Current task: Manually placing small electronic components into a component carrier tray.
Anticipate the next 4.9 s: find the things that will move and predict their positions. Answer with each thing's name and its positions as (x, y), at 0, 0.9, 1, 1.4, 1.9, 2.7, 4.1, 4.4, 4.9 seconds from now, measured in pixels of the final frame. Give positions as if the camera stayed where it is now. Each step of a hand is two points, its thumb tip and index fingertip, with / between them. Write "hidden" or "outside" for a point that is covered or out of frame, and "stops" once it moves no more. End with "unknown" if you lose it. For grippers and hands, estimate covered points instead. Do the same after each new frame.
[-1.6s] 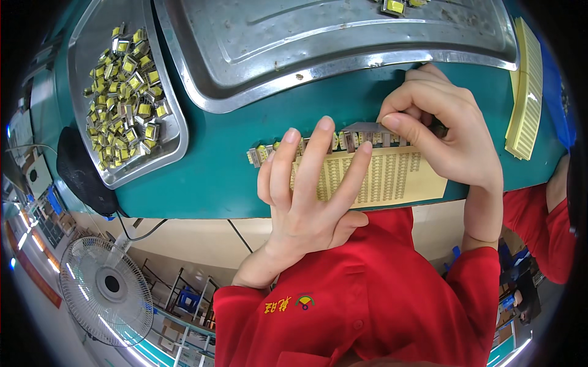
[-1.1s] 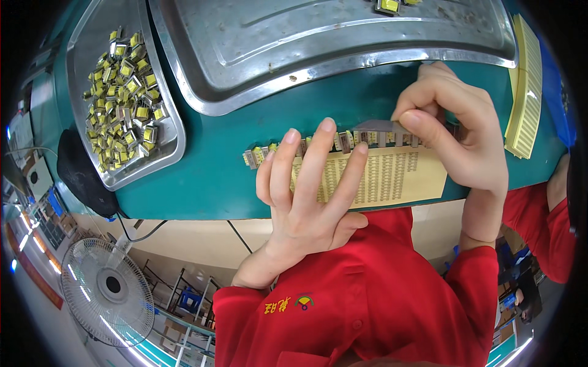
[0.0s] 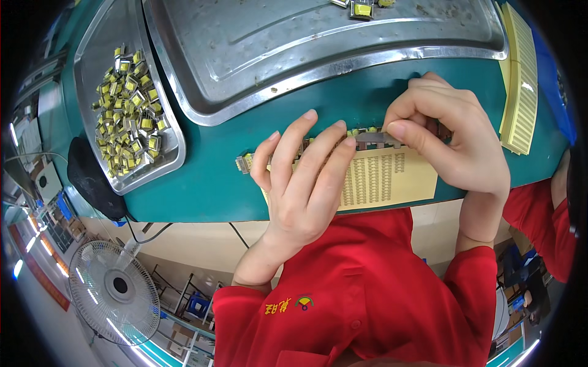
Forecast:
thin metal blade: (379, 138) (394, 131) (393, 132) (394, 133) (394, 125) (401, 134) stops
left hand: (340, 152)/(345, 139) (343, 161)/(352, 146) (342, 161)/(352, 148) (337, 160)/(351, 146) (328, 166)/(356, 145) (341, 166)/(362, 149) (346, 165)/(366, 147) (346, 164)/(367, 146) (349, 166)/(372, 147)
right hand: (398, 129)/(401, 126) (411, 124)/(416, 121) (411, 124)/(416, 121) (412, 126)/(416, 122) (412, 120)/(417, 117) (423, 126)/(424, 123) (425, 133)/(428, 127) stops

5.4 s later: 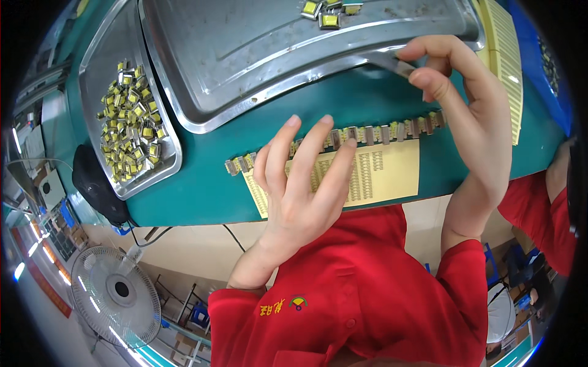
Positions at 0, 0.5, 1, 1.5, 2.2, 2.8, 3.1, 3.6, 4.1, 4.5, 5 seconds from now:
thin metal blade: (393, 64) (397, 175) (387, 185) (385, 177) (385, 168) (385, 167) (381, 172) (410, 163) (396, 118) (393, 127) (392, 128)
left hand: (331, 166)/(348, 146) (359, 193)/(370, 180) (357, 192)/(369, 177) (356, 194)/(369, 179) (355, 195)/(367, 180) (349, 202)/(363, 182) (351, 203)/(366, 180) (353, 201)/(368, 180) (354, 176)/(356, 149) (351, 176)/(352, 147) (353, 176)/(360, 146)
right hand: (417, 77)/(411, 70) (407, 190)/(412, 189) (391, 199)/(395, 190) (388, 192)/(391, 184) (386, 185)/(392, 174) (385, 187)/(391, 176) (384, 187)/(387, 183) (415, 169)/(427, 161) (411, 110)/(408, 107) (408, 120)/(409, 116) (405, 123)/(408, 117)

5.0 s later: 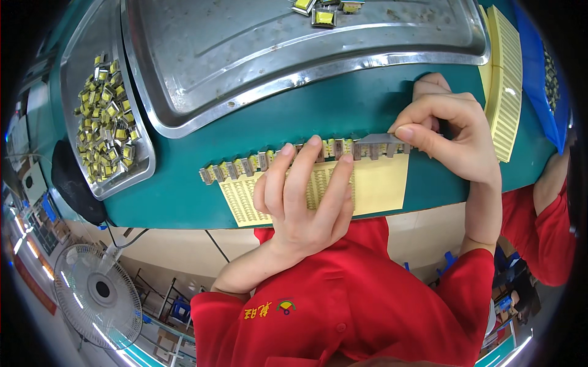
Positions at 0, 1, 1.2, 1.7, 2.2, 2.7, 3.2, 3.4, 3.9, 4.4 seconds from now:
thin metal blade: (382, 139) (378, 137) (379, 136) (384, 121) (390, 135) (389, 136) (388, 136) (389, 136) (392, 127) (403, 132)
left hand: (337, 186)/(346, 156) (324, 185)/(347, 155) (323, 186)/(346, 155) (319, 185)/(344, 155) (336, 188)/(352, 158) (339, 187)/(358, 158) (339, 187)/(361, 155) (334, 184)/(360, 156) (333, 183)/(359, 156) (339, 183)/(362, 156)
right hand: (397, 134)/(400, 128) (398, 133)/(399, 127) (397, 129)/(400, 124) (405, 120)/(398, 111) (408, 132)/(405, 124) (406, 132)/(404, 125) (403, 135)/(405, 127) (404, 135)/(406, 127) (410, 121)/(407, 115) (419, 130)/(415, 121)

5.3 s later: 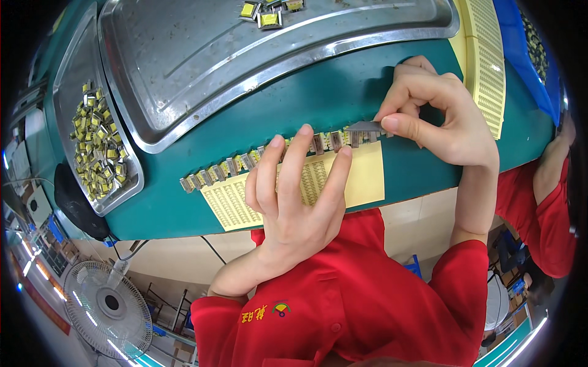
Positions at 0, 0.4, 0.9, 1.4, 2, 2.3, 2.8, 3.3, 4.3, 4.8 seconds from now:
thin metal blade: (371, 127) (370, 126) (370, 126) (375, 95) (381, 119) (378, 119) (378, 120) (375, 106) (384, 115) (383, 116)
left hand: (325, 182)/(344, 151) (318, 180)/(344, 150) (324, 177)/(351, 148) (313, 180)/(346, 146) (326, 177)/(357, 149) (326, 176)/(359, 148) (323, 172)/(360, 143) (325, 173)/(361, 143) (355, 181)/(363, 150) (355, 176)/(376, 146)
right hand: (386, 126)/(388, 118) (385, 125)/(388, 117) (386, 123)/(388, 116) (396, 102)/(391, 92) (397, 116)/(395, 107) (395, 118)/(396, 110) (395, 119)/(396, 111) (394, 105)/(392, 99) (400, 118)/(400, 106) (401, 119)/(400, 107)

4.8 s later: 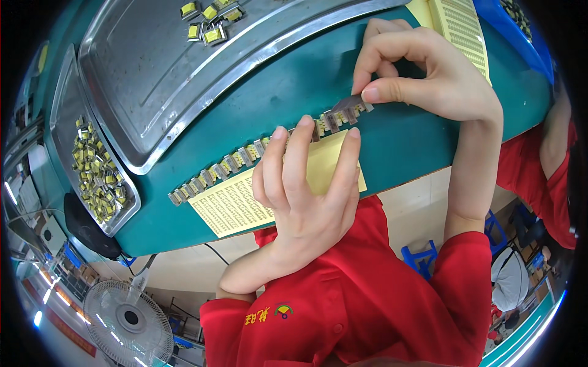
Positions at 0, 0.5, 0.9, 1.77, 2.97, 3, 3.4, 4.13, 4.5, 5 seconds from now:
thin metal blade: (349, 103) (348, 103) (346, 102) (359, 93) (358, 91) (357, 92) (358, 84) (361, 63) (362, 52) (362, 52)
row of small yellow transformers: (267, 147) (267, 147) (267, 147) (267, 147) (267, 147) (267, 147) (267, 147) (267, 147) (260, 141) (248, 145)
left hand: (335, 170)/(349, 136) (331, 166)/(348, 128) (332, 165)/(349, 127) (346, 161)/(360, 124) (352, 157)/(365, 116) (352, 156)/(366, 116) (355, 156)/(366, 115) (208, 142)/(180, 99) (249, 137)/(222, 81) (180, 141)/(144, 106)
right hand: (368, 102)/(367, 90) (367, 101)/(369, 91) (364, 99)/(366, 90) (371, 84)/(365, 76) (371, 85)/(365, 75) (370, 84)/(365, 75) (370, 76)/(364, 68) (341, 76)/(326, 42) (309, 152)/(258, 120) (240, 182)/(191, 145)

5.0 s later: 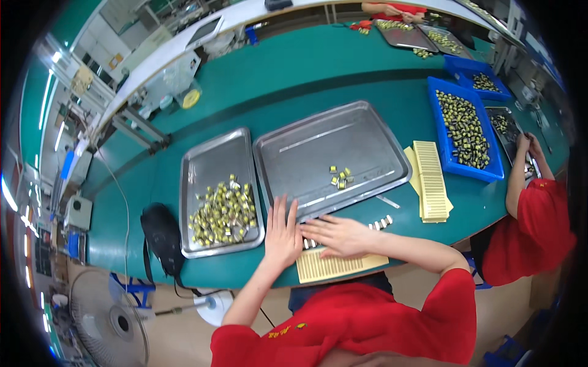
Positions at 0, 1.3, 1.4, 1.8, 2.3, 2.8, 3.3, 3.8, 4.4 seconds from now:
left hand: (298, 226)/(293, 199) (330, 252)/(314, 227) (334, 248)/(318, 225) (340, 244)/(334, 223) (340, 240)/(334, 227) (335, 244)/(331, 231) (332, 248)/(329, 236) stops
right hand: (322, 258)/(306, 229) (365, 243)/(372, 219) (362, 242)/(367, 220) (358, 239)/(347, 217) (349, 235)/(341, 213) (345, 240)/(338, 219) (342, 248)/(337, 226) (344, 249)/(336, 227) (347, 244)/(340, 224)

